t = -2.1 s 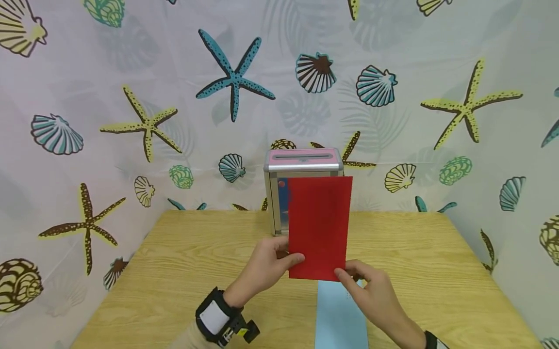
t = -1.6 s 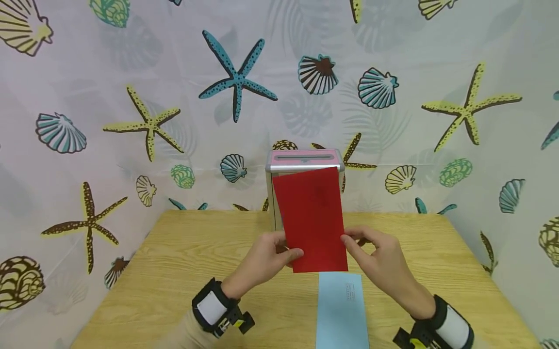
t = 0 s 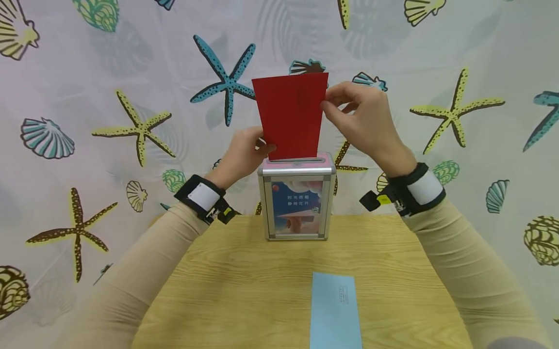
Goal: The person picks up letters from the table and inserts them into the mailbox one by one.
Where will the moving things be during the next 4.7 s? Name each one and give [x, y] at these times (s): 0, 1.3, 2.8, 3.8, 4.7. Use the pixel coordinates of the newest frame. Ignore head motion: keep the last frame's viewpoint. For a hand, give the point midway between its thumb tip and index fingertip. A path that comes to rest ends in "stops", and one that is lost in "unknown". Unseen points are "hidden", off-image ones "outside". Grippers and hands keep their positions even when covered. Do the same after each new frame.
red envelope: [292, 118] [295, 124] [292, 136] [292, 143] [294, 149]
right hand: [324, 106] [322, 106] [318, 114] [317, 118] [313, 128]

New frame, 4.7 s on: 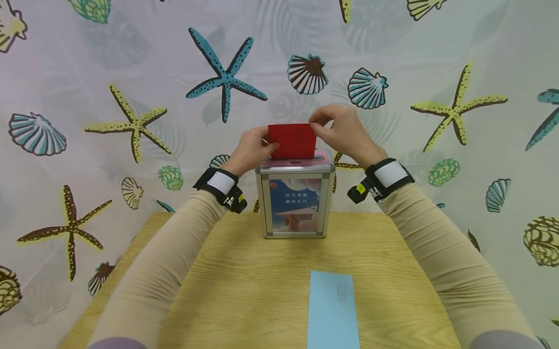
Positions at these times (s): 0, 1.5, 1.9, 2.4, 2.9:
left hand: [283, 141] [281, 146] [284, 165] [291, 216] [305, 244]
right hand: [312, 125] [313, 148] [332, 164] [337, 227] [337, 276]

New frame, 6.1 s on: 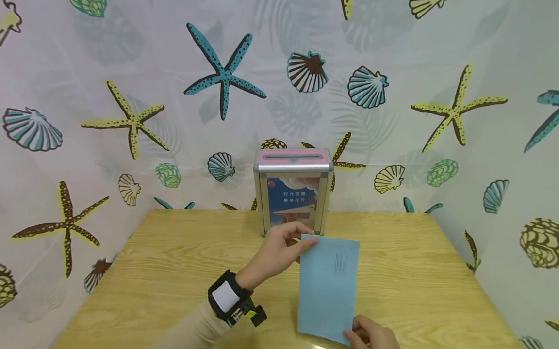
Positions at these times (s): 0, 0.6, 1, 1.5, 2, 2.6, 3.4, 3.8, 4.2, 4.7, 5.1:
light blue envelope: [328, 289] [313, 239] [324, 201] [298, 175] [302, 130] [293, 94] [295, 116] [292, 123] [295, 129] [292, 136] [292, 141]
left hand: [315, 238] [298, 209] [300, 220] [293, 218] [286, 173] [284, 134] [281, 136] [282, 142] [282, 137] [282, 132] [281, 138]
right hand: [343, 323] [328, 277] [328, 249] [327, 216] [330, 147] [326, 86] [322, 109] [318, 114] [319, 121] [316, 128] [314, 119]

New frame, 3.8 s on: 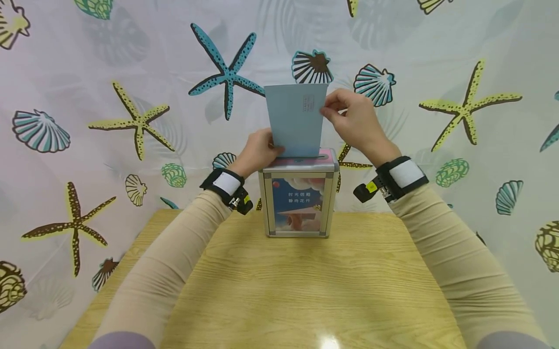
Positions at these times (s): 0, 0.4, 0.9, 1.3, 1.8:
light blue envelope: [296, 123] [299, 129] [297, 136] [297, 141] hidden
right hand: [323, 113] [324, 120] [320, 127] [318, 119] unknown

